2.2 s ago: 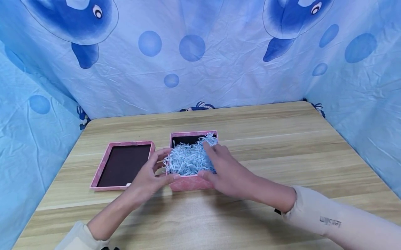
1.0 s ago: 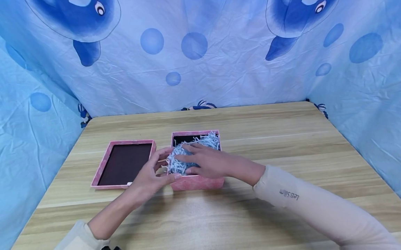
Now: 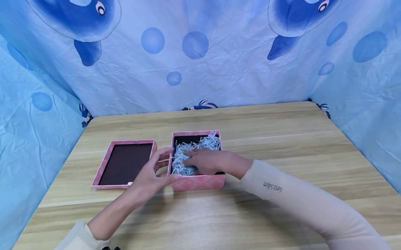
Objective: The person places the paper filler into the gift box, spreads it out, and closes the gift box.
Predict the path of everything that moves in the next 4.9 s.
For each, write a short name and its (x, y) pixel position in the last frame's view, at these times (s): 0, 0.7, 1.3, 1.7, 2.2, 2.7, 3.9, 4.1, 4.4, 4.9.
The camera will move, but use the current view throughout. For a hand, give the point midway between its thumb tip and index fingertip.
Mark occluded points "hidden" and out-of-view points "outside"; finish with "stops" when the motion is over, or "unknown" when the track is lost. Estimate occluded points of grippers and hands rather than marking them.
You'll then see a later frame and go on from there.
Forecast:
left hand: (172, 162) (172, 163) (171, 162) (171, 162) (172, 162) (172, 163) (172, 163) (172, 162) (166, 160) (146, 151)
right hand: (181, 170) (181, 161) (177, 167) (176, 164) (170, 172) (172, 176) (176, 153) (173, 153) (163, 153) (150, 153)

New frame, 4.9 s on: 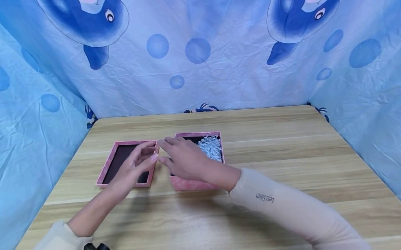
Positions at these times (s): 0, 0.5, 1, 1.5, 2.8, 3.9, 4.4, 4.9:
pink gift box lid with bow: (128, 163) (128, 163) (128, 163) (128, 163) (129, 163) (128, 162) (124, 156) (131, 138)
left hand: (150, 149) (130, 143) (114, 142) (94, 144) (96, 150) (98, 149) (93, 145) unknown
right hand: (154, 152) (136, 158) (124, 163) (118, 168) (134, 159) (134, 157) (132, 151) (143, 130)

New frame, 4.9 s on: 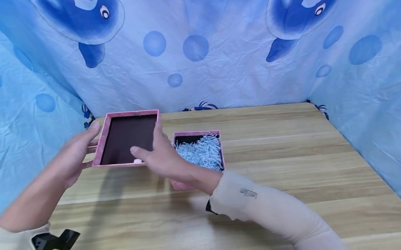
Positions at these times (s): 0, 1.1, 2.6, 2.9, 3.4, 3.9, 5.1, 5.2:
pink gift box lid with bow: (128, 138) (190, 132) (194, 131) (193, 130) (191, 131) (189, 128) (195, 135) (195, 136)
right hand: (141, 130) (217, 125) (219, 126) (221, 123) (222, 125) (219, 131) (224, 148) (224, 150)

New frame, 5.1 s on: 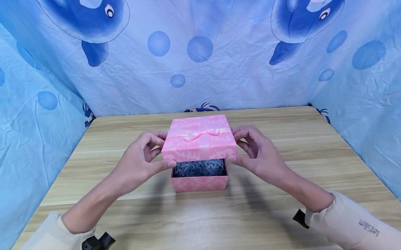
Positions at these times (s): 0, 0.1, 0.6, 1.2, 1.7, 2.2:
pink gift box lid with bow: (200, 137) (200, 138) (200, 143) (200, 152) (199, 157) (199, 157)
left hand: (165, 155) (166, 156) (167, 165) (169, 175) (168, 181) (169, 182)
right hand: (229, 151) (229, 153) (227, 162) (225, 173) (222, 178) (222, 179)

